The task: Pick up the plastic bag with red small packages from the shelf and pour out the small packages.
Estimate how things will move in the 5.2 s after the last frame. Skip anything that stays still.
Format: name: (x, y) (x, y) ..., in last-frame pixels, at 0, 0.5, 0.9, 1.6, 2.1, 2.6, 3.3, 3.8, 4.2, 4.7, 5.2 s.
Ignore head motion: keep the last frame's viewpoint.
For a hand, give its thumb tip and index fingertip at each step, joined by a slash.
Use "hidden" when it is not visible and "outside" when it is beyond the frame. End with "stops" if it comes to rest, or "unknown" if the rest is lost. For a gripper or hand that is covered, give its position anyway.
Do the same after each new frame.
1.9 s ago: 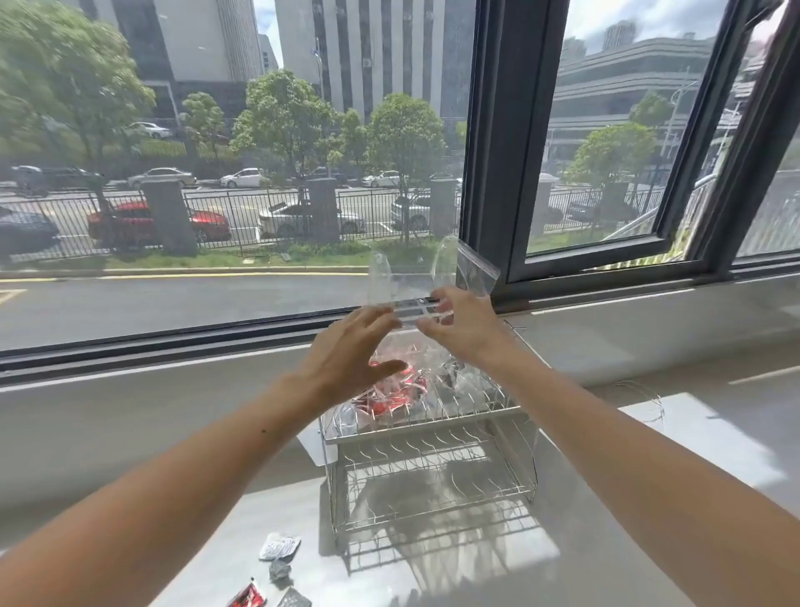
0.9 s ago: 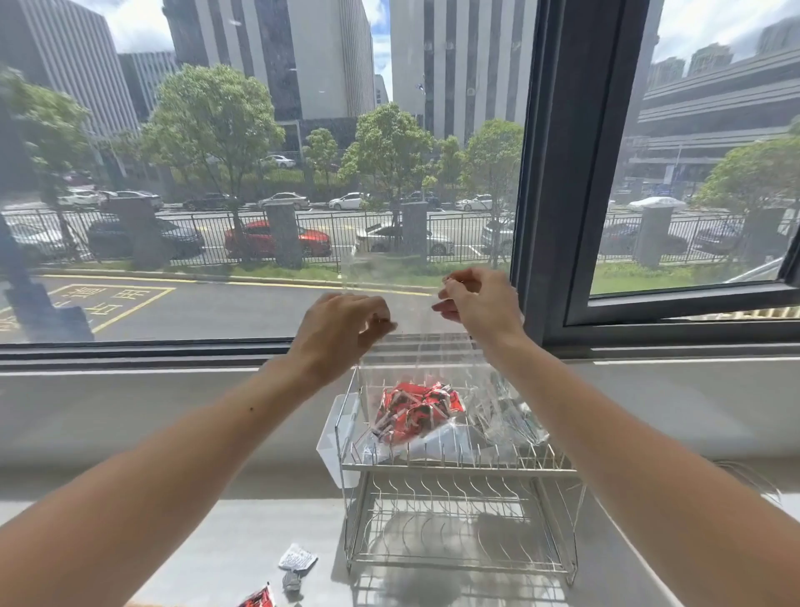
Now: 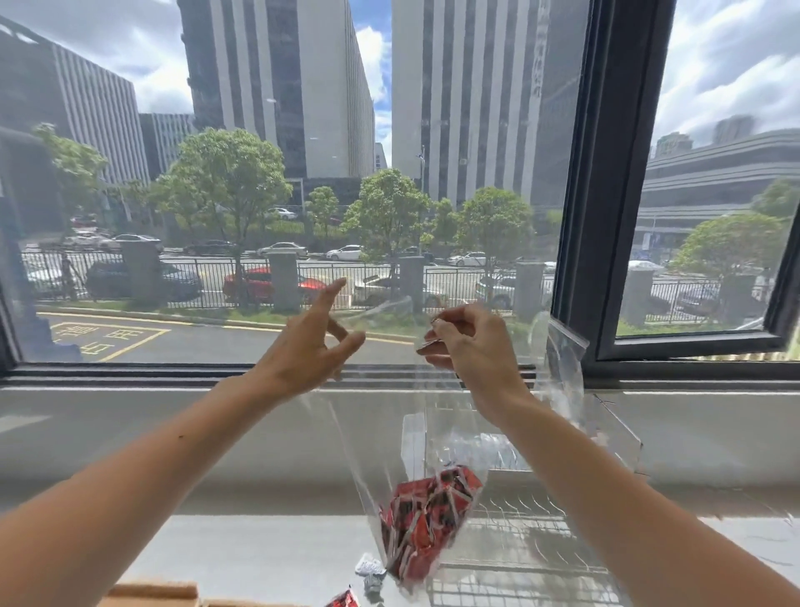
clear plastic bag for red packets: (402, 451) (221, 586) outside outside outside outside outside outside outside outside outside
large pile of red packets: (425, 519) outside outside outside outside outside outside outside outside outside outside
left hand: (359, 337)/(346, 286) (199, 409)/(196, 418) (75, 460)/(70, 473) outside outside outside outside outside outside outside (3, 556)/(6, 553)
right hand: (435, 326)/(428, 327) (290, 430)/(281, 437) outside outside outside outside outside (234, 592)/(221, 597) outside (219, 600)/outside (238, 585)/(223, 591)

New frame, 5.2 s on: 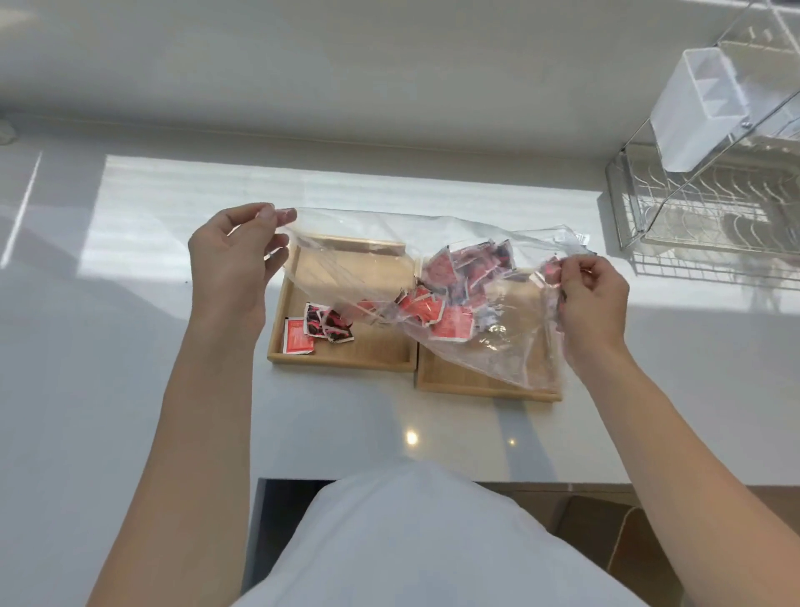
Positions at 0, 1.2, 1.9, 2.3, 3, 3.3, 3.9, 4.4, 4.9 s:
clear plastic bag for red packets: (431, 285) (436, 267) (429, 258) (444, 249) (464, 240) (476, 230) (474, 237) (478, 192) (454, 180)
large pile of red packets: (438, 294) (423, 285) (356, 299) (334, 308) stops
left hand: (272, 214)/(273, 210) (268, 198)/(268, 194) (248, 217)/(248, 213) (254, 216)/(253, 213) (274, 220)/(275, 217) (292, 203)/(280, 196) (293, 220)/(304, 195) (391, 141)/(364, 115) (464, 144)/(448, 104)
right hand: (566, 259)/(561, 266) (588, 223)/(580, 229) (571, 195)/(562, 204) (578, 195)/(570, 203) (627, 169)/(610, 177) (644, 168)/(627, 175) (644, 212)/(643, 190) (603, 176)/(617, 132) (567, 160)/(576, 122)

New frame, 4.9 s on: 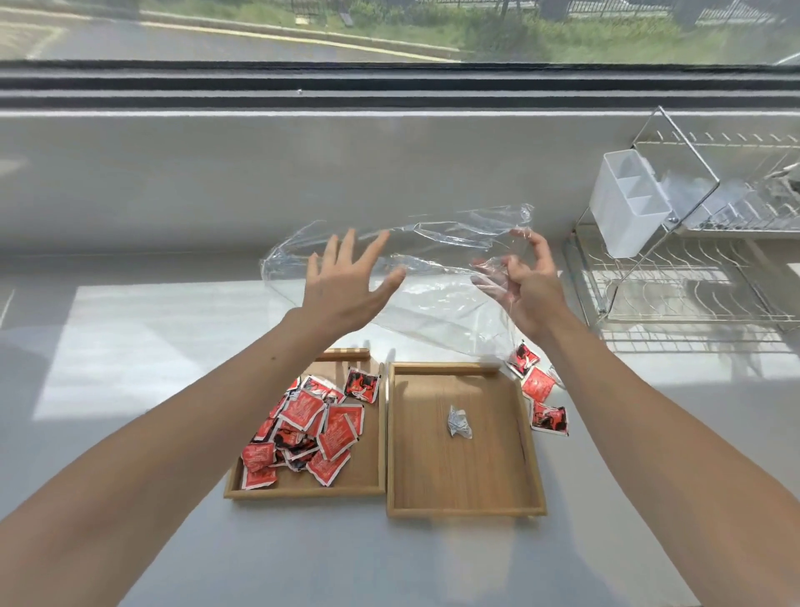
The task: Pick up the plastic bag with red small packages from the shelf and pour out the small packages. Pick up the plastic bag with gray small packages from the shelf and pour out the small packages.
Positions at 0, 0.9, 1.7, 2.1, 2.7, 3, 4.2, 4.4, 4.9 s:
clear plastic bag for red packets: (412, 278) (411, 310) (402, 315) (410, 308) stops
left hand: (401, 270)/(385, 231) (418, 300)/(407, 269) (403, 304)/(395, 275) (406, 282)/(396, 257) (541, 248)/(531, 206) (729, 231)/(718, 179) outside outside outside
right hand: (507, 269)/(509, 234) (466, 263)/(473, 245) (442, 288)/(443, 268) (456, 273)/(463, 245) (600, 238)/(629, 193) outside outside outside outside

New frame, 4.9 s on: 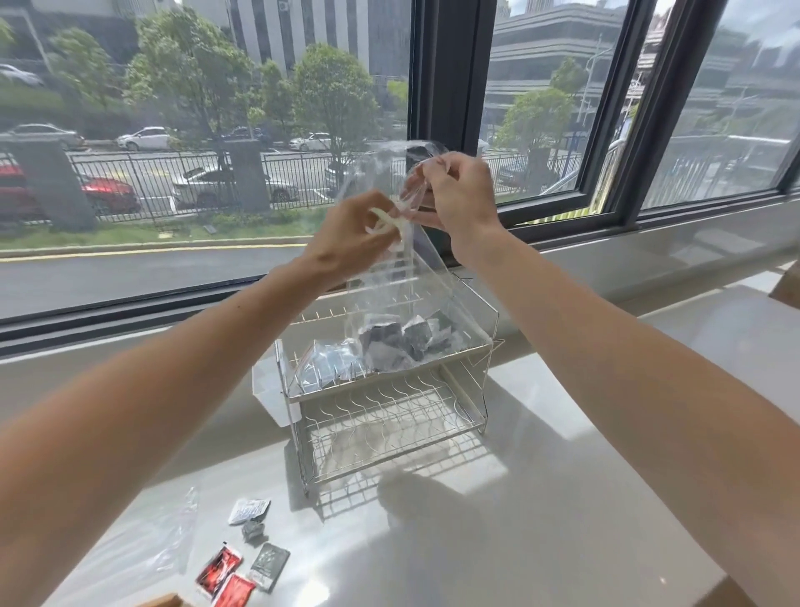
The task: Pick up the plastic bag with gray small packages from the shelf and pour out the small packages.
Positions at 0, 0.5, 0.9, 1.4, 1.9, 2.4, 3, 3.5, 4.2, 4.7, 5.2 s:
clear plastic bag for gray packets: (400, 275) (301, 358) (47, 560) outside outside outside outside outside outside outside outside
large pile of gray packets: (404, 340) (333, 418) outside outside outside outside outside outside outside outside outside
left hand: (388, 229)/(395, 224) (259, 247)/(256, 276) outside outside outside outside outside outside outside outside outside
right hand: (427, 172)/(416, 183) (300, 185)/(294, 196) (83, 408)/(118, 404) outside outside outside outside outside outside (181, 602)/outside (167, 595)/outside

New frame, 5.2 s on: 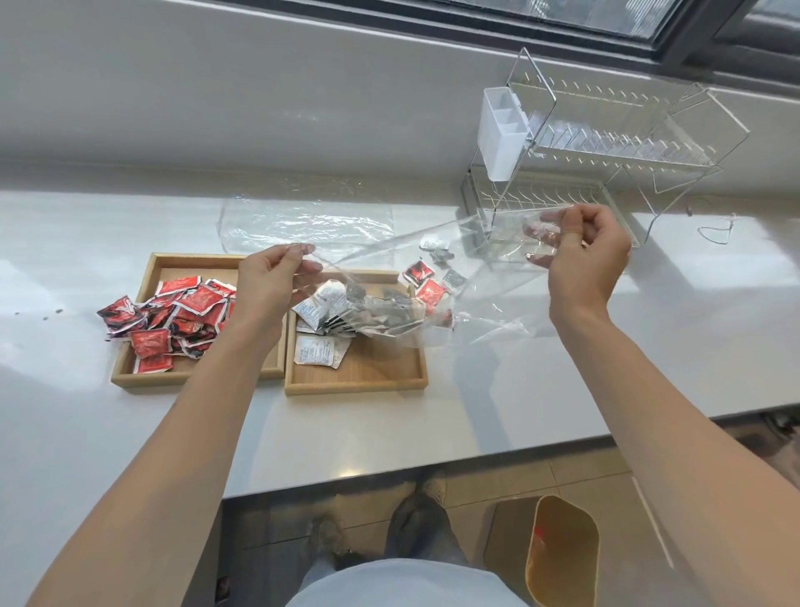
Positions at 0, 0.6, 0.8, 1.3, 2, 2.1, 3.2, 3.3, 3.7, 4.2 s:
clear plastic bag for gray packets: (444, 278) (466, 259) (478, 248) (451, 270) (444, 277) (436, 265) (373, 210) (357, 209) (319, 184) (313, 205)
left hand: (297, 249)/(314, 248) (314, 235)/(330, 231) (316, 226)/(333, 222) (295, 230)/(311, 221) (327, 215)/(309, 205) (319, 214)/(298, 195) (258, 177)/(267, 180) (247, 170)/(255, 175) (219, 136)/(219, 130) (280, 179)/(269, 161)
right hand: (570, 208)/(554, 214) (604, 165)/(586, 173) (623, 153)/(605, 161) (582, 211)/(579, 213) (551, 249)/(557, 254) (546, 239)/(547, 248) (452, 194)/(461, 189) (438, 190)/(447, 188) (394, 174)/(399, 175) (364, 184)/(377, 172)

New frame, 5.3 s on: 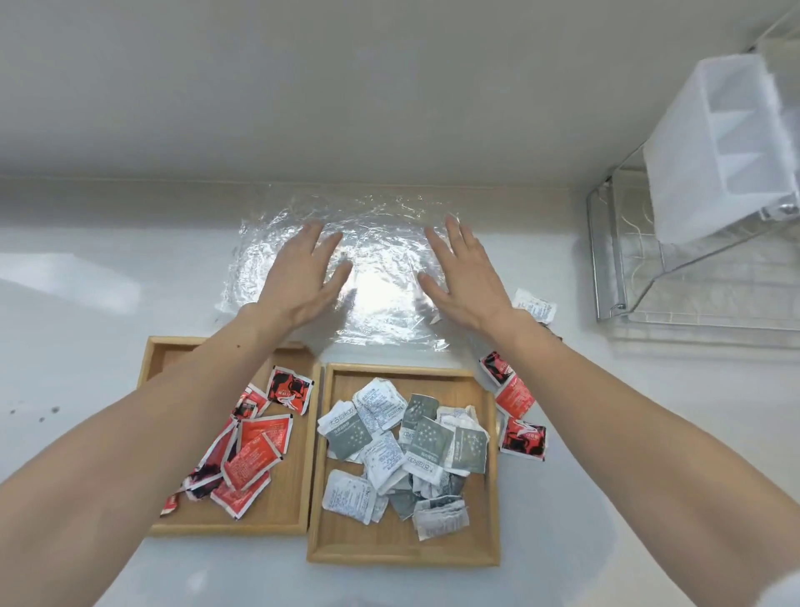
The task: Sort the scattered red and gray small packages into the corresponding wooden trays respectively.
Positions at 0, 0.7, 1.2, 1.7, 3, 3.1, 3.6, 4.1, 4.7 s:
small bunch of red packets: (515, 399) (515, 399) (515, 399) (528, 396) (519, 377) (518, 376) (538, 372) (515, 361) (520, 359)
small bunch of gray packets: (536, 312) (536, 312) (536, 312) (541, 340) (531, 328) (536, 325) (542, 315) (527, 308) (545, 314)
left hand: (346, 260)/(335, 232) (531, 408)/(525, 375) (544, 456)/(539, 422) (544, 453)/(535, 427) (527, 408)/(520, 374) (528, 410)/(517, 374) (546, 389)/(531, 380) (515, 375)/(501, 351) (525, 363)/(512, 352)
right hand: (423, 271)/(431, 228) (608, 372)/(612, 337) (580, 391)/(587, 369) (558, 384)/(569, 368) (547, 334)/(555, 330) (554, 335)/(563, 332) (565, 319)/(568, 299) (537, 315)/(547, 290) (553, 325)/(568, 309)

